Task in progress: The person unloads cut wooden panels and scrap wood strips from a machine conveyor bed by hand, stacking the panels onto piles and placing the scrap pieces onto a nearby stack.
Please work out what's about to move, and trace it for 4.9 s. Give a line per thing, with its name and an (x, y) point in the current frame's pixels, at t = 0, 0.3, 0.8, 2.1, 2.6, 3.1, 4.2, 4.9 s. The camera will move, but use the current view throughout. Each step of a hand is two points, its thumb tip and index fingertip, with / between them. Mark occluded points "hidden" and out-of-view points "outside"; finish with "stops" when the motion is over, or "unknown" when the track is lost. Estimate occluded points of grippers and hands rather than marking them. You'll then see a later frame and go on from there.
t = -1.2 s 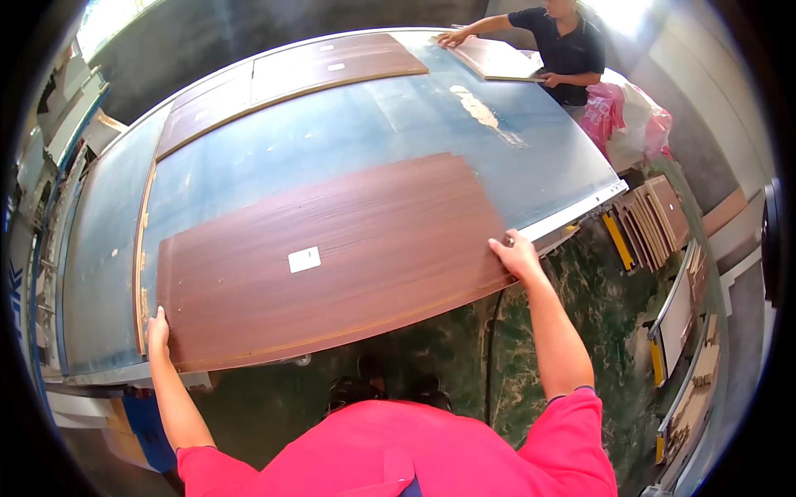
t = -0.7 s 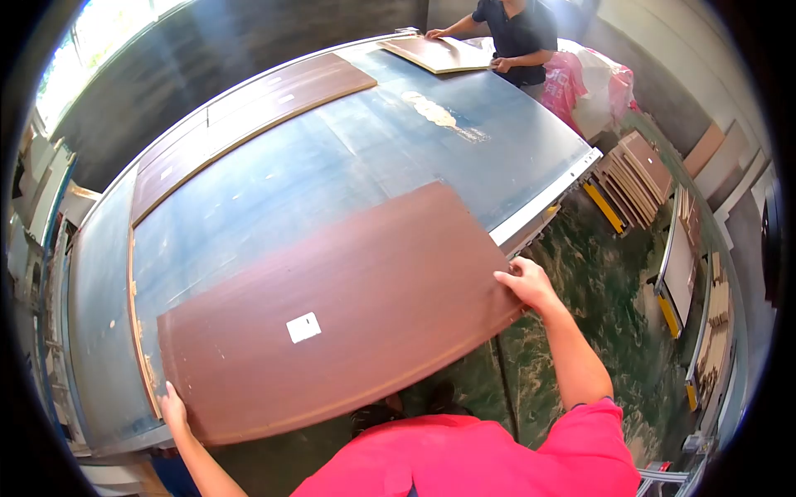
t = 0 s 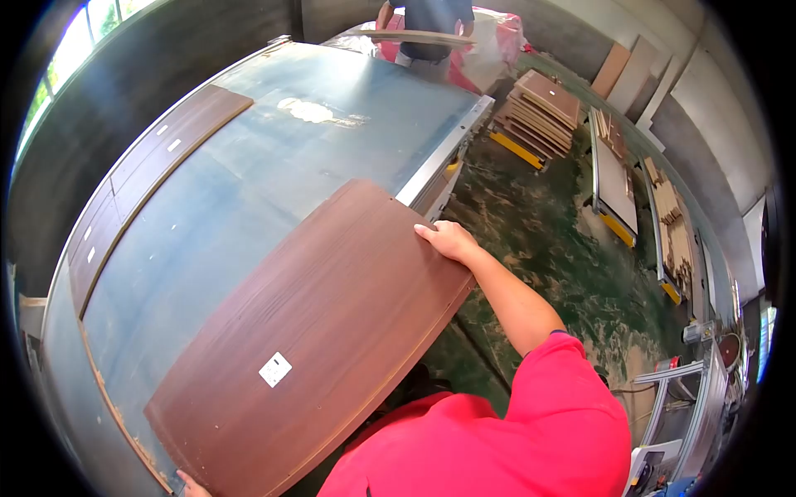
large brown wooden panel with white label: (313, 342) (338, 359) (471, 336) (575, 265) (618, 211) (633, 166) (607, 104) (587, 83)
left hand: (188, 479)/(173, 469) (189, 460)/(171, 452) (230, 424)/(226, 397) (540, 190)/(527, 188) (598, 146)/(585, 148) (613, 117)/(605, 124) (587, 72)/(583, 77) (566, 69)/(566, 77)
right hand: (420, 228)/(435, 235) (450, 260)/(462, 273) (561, 304)/(547, 311) (615, 350)/(607, 367) (645, 295)/(636, 309) (668, 237)/(663, 246) (646, 148)/(643, 155) (619, 94)/(618, 99)

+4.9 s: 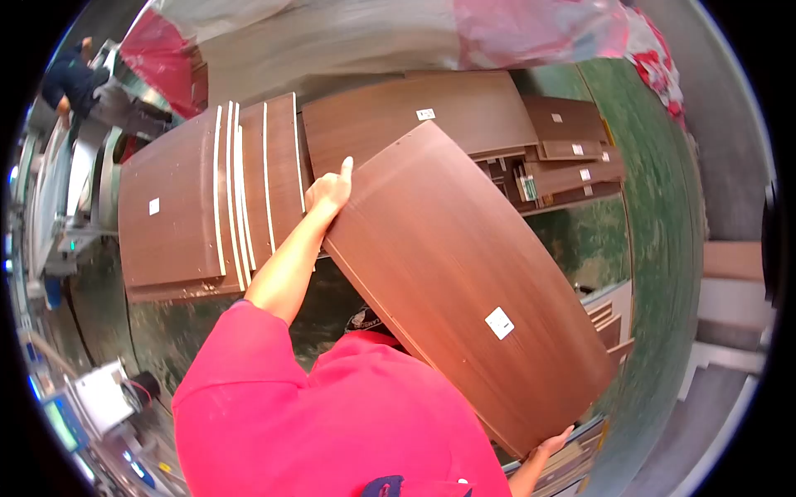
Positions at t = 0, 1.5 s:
large brown wooden panel with white label: (466, 286) (405, 122)
left hand: (349, 160)/(341, 187) (290, 150)/(291, 177)
right hand: (576, 426)/(565, 420) (533, 98)/(536, 108)

